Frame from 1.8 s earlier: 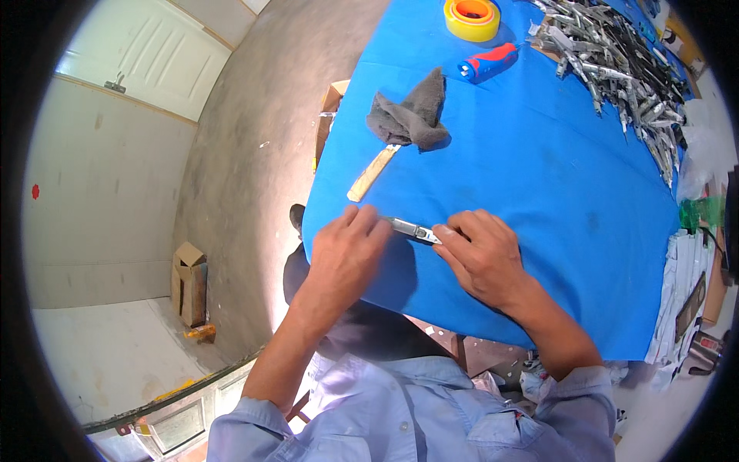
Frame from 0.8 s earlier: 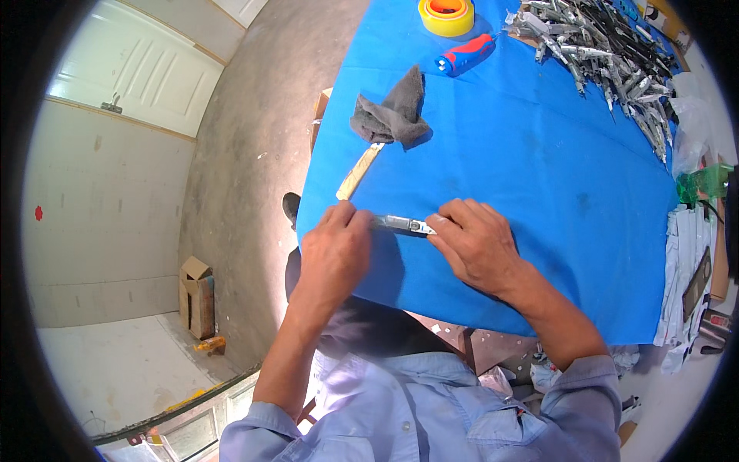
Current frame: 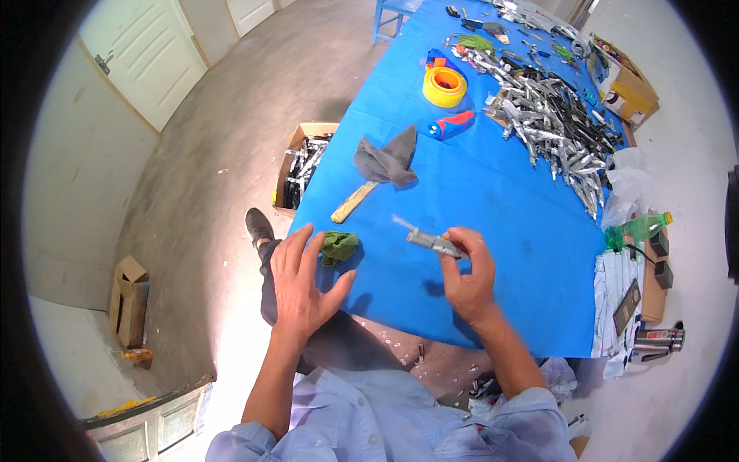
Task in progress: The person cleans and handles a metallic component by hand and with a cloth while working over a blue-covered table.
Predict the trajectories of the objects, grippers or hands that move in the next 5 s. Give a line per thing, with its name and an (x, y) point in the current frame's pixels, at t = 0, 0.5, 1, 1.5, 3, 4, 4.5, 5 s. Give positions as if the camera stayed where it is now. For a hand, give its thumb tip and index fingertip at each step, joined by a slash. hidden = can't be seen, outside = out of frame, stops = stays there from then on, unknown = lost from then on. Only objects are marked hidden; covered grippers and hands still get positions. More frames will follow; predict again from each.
silver metal component: (432, 241) (356, 327) (374, 334) (383, 329) (380, 328) (371, 328) (363, 327) (360, 326)
left hand: (343, 272)/(323, 233) (361, 328)/(374, 320) (375, 349)/(373, 341) (378, 346)/(372, 344) (375, 346)/(371, 342) (365, 352)/(362, 327) (358, 349)/(353, 331) (355, 347)/(348, 334)
right hand: (444, 252)/(450, 235) (361, 350)/(368, 333) (363, 341)/(361, 330) (374, 335)/(367, 323) (372, 333)/(363, 327) (387, 320)/(372, 299) (383, 316)/(371, 298) (380, 315)/(368, 296)

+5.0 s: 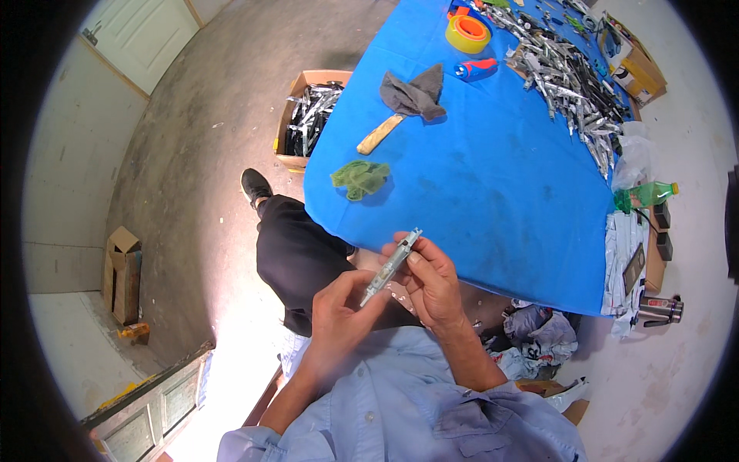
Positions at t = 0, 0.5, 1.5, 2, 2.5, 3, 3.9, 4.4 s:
silver metal component: (389, 269) (388, 268) (233, 261) (257, 165) hidden hidden hidden hidden
left hand: (383, 293)/(375, 279) (381, 291)/(371, 280) (233, 270)/(240, 276) (251, 176)/(254, 185) (275, 143)/(277, 145) (333, 116)/(327, 112) (314, 122)/(309, 122) (307, 122)/(299, 135)
right hand: (412, 255)/(397, 236) (410, 254)/(393, 237) (448, 247)/(445, 235) (441, 247)/(440, 237) (439, 248)/(440, 238) (425, 247)/(429, 235) (467, 208)/(464, 198) (504, 142)/(503, 137)

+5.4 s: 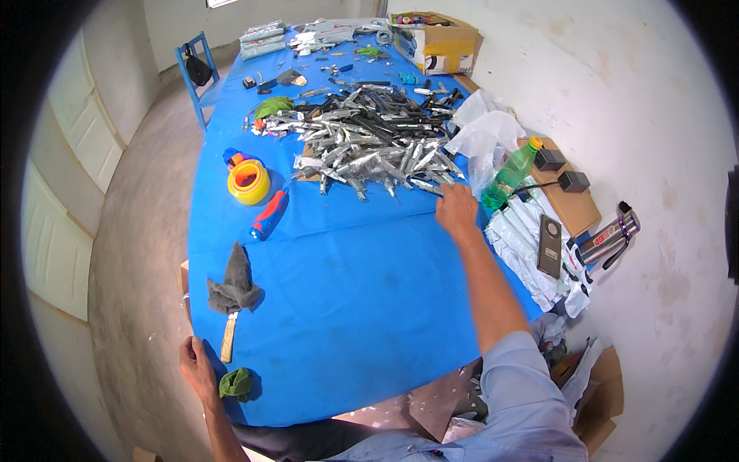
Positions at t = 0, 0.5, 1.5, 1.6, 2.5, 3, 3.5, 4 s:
silver metal component: (427, 187) (424, 216) (318, 288) (318, 289) (332, 303) stops
left hand: (194, 339)/(194, 339) (195, 340)/(196, 341) (193, 341)/(192, 343) (194, 339)/(192, 342) (313, 343)/(306, 336) (322, 336)/(320, 334) (325, 335)/(325, 337) (324, 330)/(318, 329)
right hand: (441, 201)/(443, 189) (431, 234)/(435, 226) (318, 292)/(317, 293) (315, 294)/(315, 293) (314, 294)/(323, 305) (307, 303)/(318, 312) (308, 300)/(319, 314) (311, 291)/(321, 312)

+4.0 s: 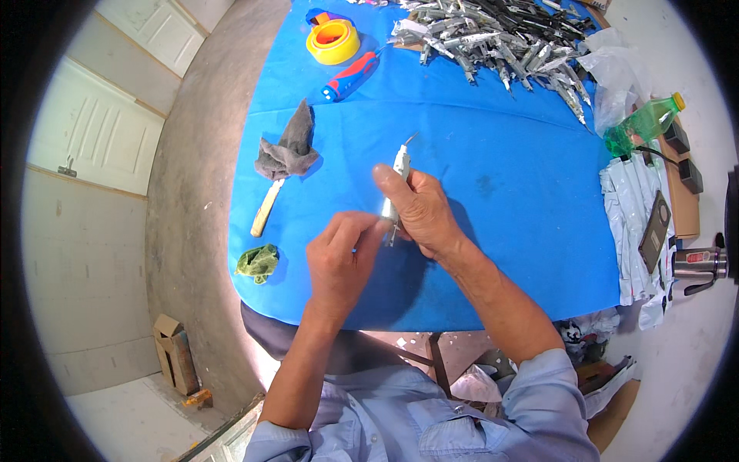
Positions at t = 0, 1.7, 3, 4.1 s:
silver metal component: (395, 191) (390, 204) (391, 207) (389, 200)
left hand: (380, 221)/(373, 218) (381, 233)/(374, 230) (381, 239)/(382, 232) (370, 231)/(369, 223)

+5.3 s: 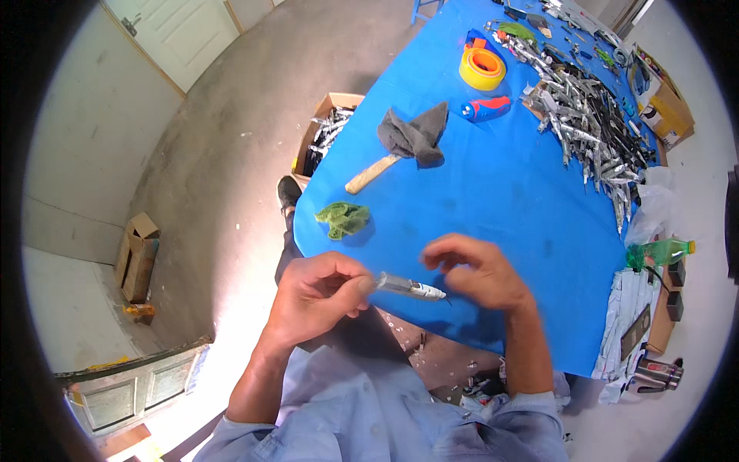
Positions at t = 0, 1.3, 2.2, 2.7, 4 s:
silver metal component: (402, 285) (313, 324) (306, 322) (308, 325) (313, 324)
left hand: (366, 281)/(367, 283) (301, 327)/(295, 321) (296, 331)/(289, 317) (293, 327)/(290, 318) (234, 293)/(234, 291)
right hand: (434, 271)/(432, 260) (315, 331)/(311, 317) (304, 329)/(306, 321) (305, 329)/(310, 327) (311, 333)/(307, 317)

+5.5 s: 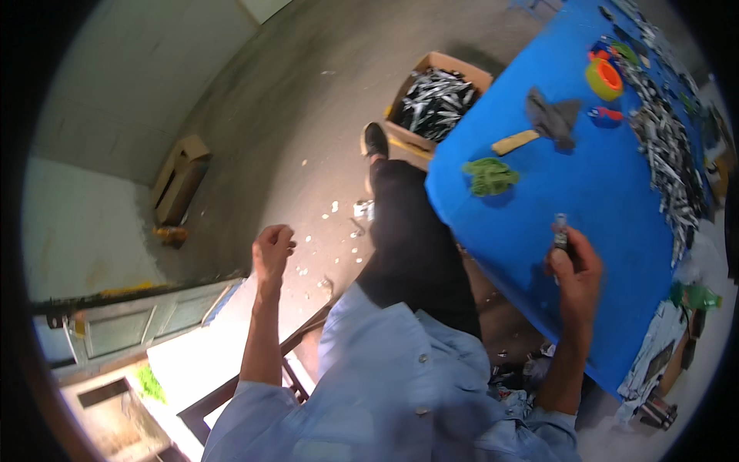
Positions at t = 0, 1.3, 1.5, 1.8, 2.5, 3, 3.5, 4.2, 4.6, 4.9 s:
silver metal component: (560, 240) (583, 214) (581, 211) (585, 205) (594, 211) stops
wooden-handled scraper: (515, 142) (515, 142) (515, 142) (504, 135) (563, 179) (572, 194) stops
left hand: (287, 229)/(288, 228) (544, 211)/(542, 203) (549, 197)/(543, 193) (500, 142)/(493, 128) (565, 177)/(555, 176) (574, 192)/(564, 190) (573, 204)/(564, 190) (579, 195)/(565, 203) (574, 202)/(560, 215) (578, 198)/(563, 212)
right hand: (554, 254)/(553, 232) (576, 217)/(581, 200) (575, 216)/(583, 198) (578, 209)/(587, 192) (589, 212)/(589, 196) (591, 216)/(582, 199) stops

